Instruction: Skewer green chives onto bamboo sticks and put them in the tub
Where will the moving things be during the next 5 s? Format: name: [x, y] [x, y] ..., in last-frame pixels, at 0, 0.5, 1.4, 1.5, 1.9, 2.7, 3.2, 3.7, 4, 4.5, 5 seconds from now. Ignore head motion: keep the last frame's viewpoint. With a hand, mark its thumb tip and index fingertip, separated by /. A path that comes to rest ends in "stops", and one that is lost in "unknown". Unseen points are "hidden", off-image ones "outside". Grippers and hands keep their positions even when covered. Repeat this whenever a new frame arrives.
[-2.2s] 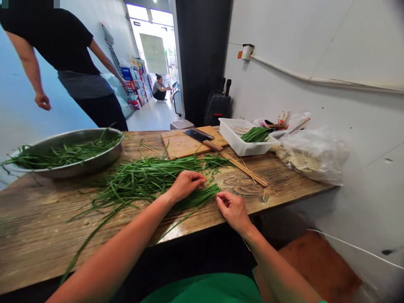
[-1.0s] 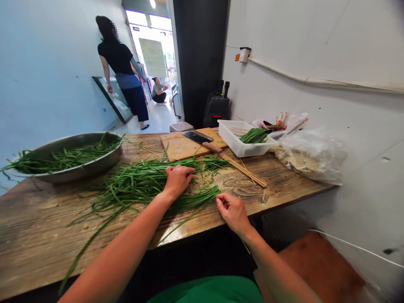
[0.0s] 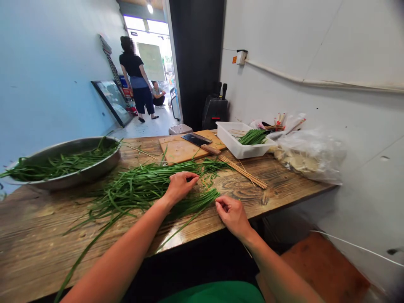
left hand: [197, 178]/[199, 179] [198, 180]/[200, 180] [193, 180]/[194, 182] [194, 179]/[196, 180] [197, 178]/[198, 179] [197, 179]/[198, 179] [202, 188]/[205, 189] [190, 179]/[189, 180] [190, 176]/[190, 177] [195, 178]/[196, 177] [194, 176]/[196, 176]

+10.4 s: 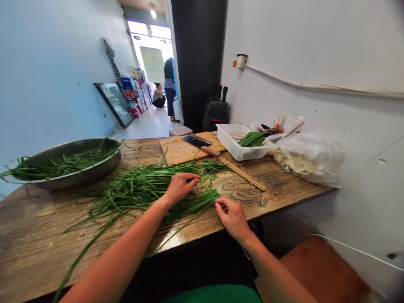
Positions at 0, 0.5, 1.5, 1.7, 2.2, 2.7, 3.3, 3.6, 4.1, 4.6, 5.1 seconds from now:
left hand: [197, 180]/[200, 179] [198, 181]/[201, 178] [197, 180]/[200, 178] [196, 180]/[200, 179] [200, 186]/[204, 186] [196, 181]/[196, 185] [198, 177]/[199, 177] [199, 177]/[200, 175] [198, 175]/[201, 178] stops

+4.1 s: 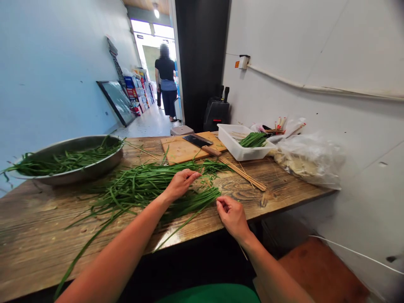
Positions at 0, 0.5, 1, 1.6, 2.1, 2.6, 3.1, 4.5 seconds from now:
left hand: [199, 174]/[202, 177] [198, 176]/[200, 180] [200, 178]/[203, 180] [199, 178]/[202, 181] [200, 179]/[203, 178] [195, 178]/[197, 179] [182, 181]/[183, 180] [199, 178]/[201, 181]

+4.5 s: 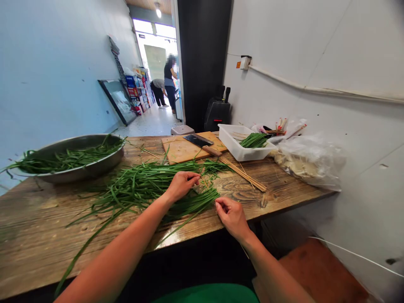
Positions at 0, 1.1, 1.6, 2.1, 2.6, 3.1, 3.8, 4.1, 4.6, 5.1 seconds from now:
left hand: [199, 178]/[201, 181] [205, 186]/[207, 186] [185, 181]/[186, 182] [184, 184]/[184, 185] [192, 179]/[195, 178] [199, 179]/[201, 178] [199, 178]/[200, 177] [205, 186]/[207, 185] [191, 186]/[190, 186] [195, 180]/[196, 182]

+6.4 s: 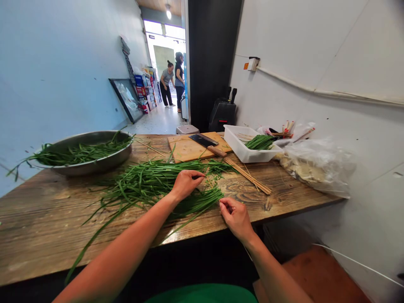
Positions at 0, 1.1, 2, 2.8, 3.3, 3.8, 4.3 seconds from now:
bunch of green chives: [200, 202] [200, 202] [186, 192] [190, 183] [187, 186] stops
thin bamboo skewer: [247, 253] [247, 254] [233, 212] [229, 209] stops
left hand: [203, 178]/[205, 177] [185, 183]/[184, 184] [184, 174]/[186, 175] [187, 159]/[187, 161] [188, 161]/[189, 160] stops
right hand: [222, 205]/[217, 204] [222, 204]/[218, 205] [205, 181]/[203, 182] stops

